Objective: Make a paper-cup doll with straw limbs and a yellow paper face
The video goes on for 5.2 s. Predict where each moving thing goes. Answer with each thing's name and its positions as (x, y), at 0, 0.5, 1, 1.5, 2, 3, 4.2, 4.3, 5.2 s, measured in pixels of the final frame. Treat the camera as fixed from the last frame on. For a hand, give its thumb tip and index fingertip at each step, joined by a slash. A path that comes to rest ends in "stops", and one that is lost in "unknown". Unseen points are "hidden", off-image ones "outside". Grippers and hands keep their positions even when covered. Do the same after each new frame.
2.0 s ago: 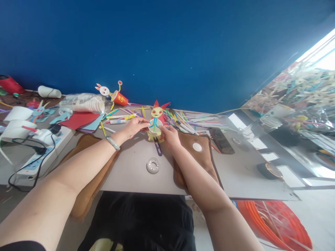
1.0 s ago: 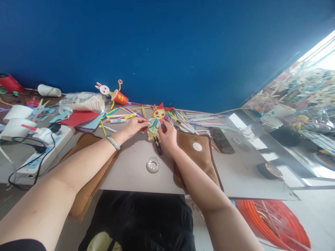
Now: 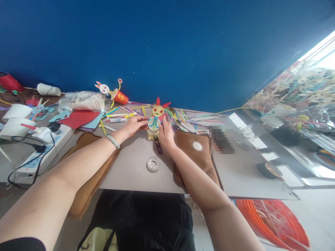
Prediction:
right hand: (160, 124)/(161, 114) (158, 125)/(159, 115) (158, 125)/(159, 117) (158, 125)/(159, 117) (155, 127)/(154, 118) (155, 127)/(155, 118) (148, 131)/(155, 118) (148, 132)/(155, 118) (152, 130)/(155, 124)

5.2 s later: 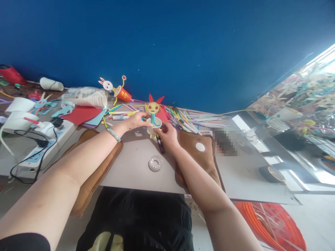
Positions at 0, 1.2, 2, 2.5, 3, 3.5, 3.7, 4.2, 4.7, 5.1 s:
paper-cup doll with yellow face and red ears: (153, 120) (155, 116) (156, 119) (157, 122) (160, 122) (161, 121) (162, 120) (160, 118) (155, 117) (155, 117)
left hand: (153, 125)/(154, 120) (156, 126)/(154, 117) (157, 132)/(156, 120) (158, 134)/(156, 122) (158, 134)/(156, 122) (155, 121)/(151, 127) (155, 122)/(151, 128) (153, 116)/(152, 122) (149, 119)/(141, 123) (149, 119)/(142, 122)
right hand: (155, 129)/(158, 123) (163, 124)/(161, 124) (166, 121)/(162, 126) (164, 125)/(166, 131) (167, 125)/(169, 130) (169, 125)/(170, 130) (169, 124)/(170, 129) (168, 121)/(166, 129) (164, 122)/(163, 130) (163, 123)/(159, 118)

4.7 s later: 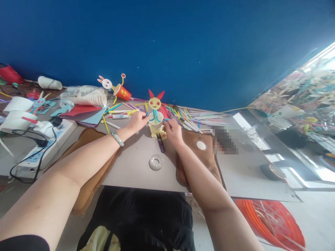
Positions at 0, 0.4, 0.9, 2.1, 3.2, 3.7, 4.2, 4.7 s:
paper-cup doll with yellow face and red ears: (155, 116) (155, 115) (156, 118) (154, 122) stops
left hand: (149, 118)/(141, 122) (149, 118)/(142, 121) (149, 119)/(149, 114) (152, 127)/(155, 122) (153, 127)/(156, 123) (153, 128)/(156, 123) (153, 127)/(156, 123) (152, 124)/(153, 118)
right hand: (164, 121)/(164, 128) (164, 122)/(159, 116) (162, 124)/(158, 121) (161, 122)/(157, 121) (160, 125)/(157, 122) stops

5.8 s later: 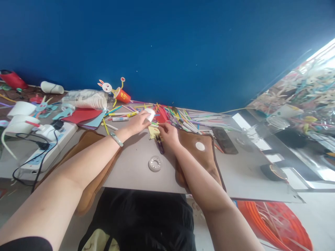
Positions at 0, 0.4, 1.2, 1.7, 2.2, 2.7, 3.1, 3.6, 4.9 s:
paper-cup doll with yellow face and red ears: (150, 115) (151, 117) (155, 116) (159, 116) (160, 117) (160, 116) (161, 121) (168, 127) (162, 125)
left hand: (150, 122)/(152, 116) (146, 122)/(148, 117) (147, 127)/(155, 117) (156, 123)/(155, 125) (160, 126)/(157, 125) (158, 127)/(155, 127) (160, 133)/(157, 132) (162, 137)/(159, 137) (161, 135)/(158, 132)
right hand: (159, 127)/(157, 126) (158, 129)/(156, 125) (157, 130)/(155, 122) (160, 126)/(159, 120) (161, 126)/(160, 123) (167, 121)/(164, 119) (165, 122)/(164, 124) (161, 128)/(160, 117) (159, 125)/(160, 128)

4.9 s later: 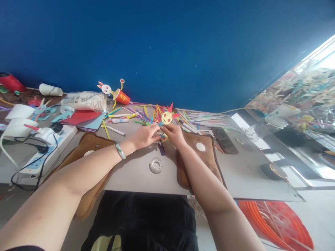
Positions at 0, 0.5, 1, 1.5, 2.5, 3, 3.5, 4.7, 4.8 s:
paper-cup doll with yellow face and red ears: (162, 126) (158, 126) (158, 126) (159, 125) (142, 110) (145, 111) (156, 124) (149, 115) (150, 115)
left hand: (161, 137)/(159, 133) (162, 140)/(155, 116) (163, 139)/(162, 122) (163, 138)/(159, 125) (145, 104)/(144, 105) (149, 107)/(148, 108) (161, 134)/(155, 120) (158, 125)/(147, 118) (158, 126)/(148, 120)
right hand: (159, 126)/(160, 129) (160, 127)/(159, 127) (160, 127)/(157, 127) (161, 125)/(159, 126) (160, 127)/(159, 125) (155, 129)/(155, 128) (157, 128)/(155, 130) (160, 126)/(157, 124) (161, 125)/(158, 125)

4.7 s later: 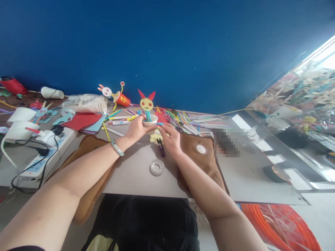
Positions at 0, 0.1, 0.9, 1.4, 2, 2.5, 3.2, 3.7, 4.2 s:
paper-cup doll with yellow face and red ears: (149, 117) (150, 118) (154, 122) (156, 125) (158, 120) (156, 117) (153, 116) (155, 116) (156, 119)
left hand: (158, 127)/(147, 120) (158, 128)/(148, 122) (159, 134)/(151, 125) (158, 136)/(154, 126) (159, 132)/(149, 113) (157, 129)/(150, 123) (160, 128)/(155, 123) (160, 128)/(157, 125) (159, 132)/(155, 123)
right hand: (160, 128)/(157, 126) (161, 127)/(158, 127) (161, 131)/(159, 126) (160, 128)/(160, 130) (164, 125)/(163, 125) (162, 126)/(163, 118) (164, 124)/(164, 126) (167, 121)/(167, 126) (167, 122)/(167, 124)

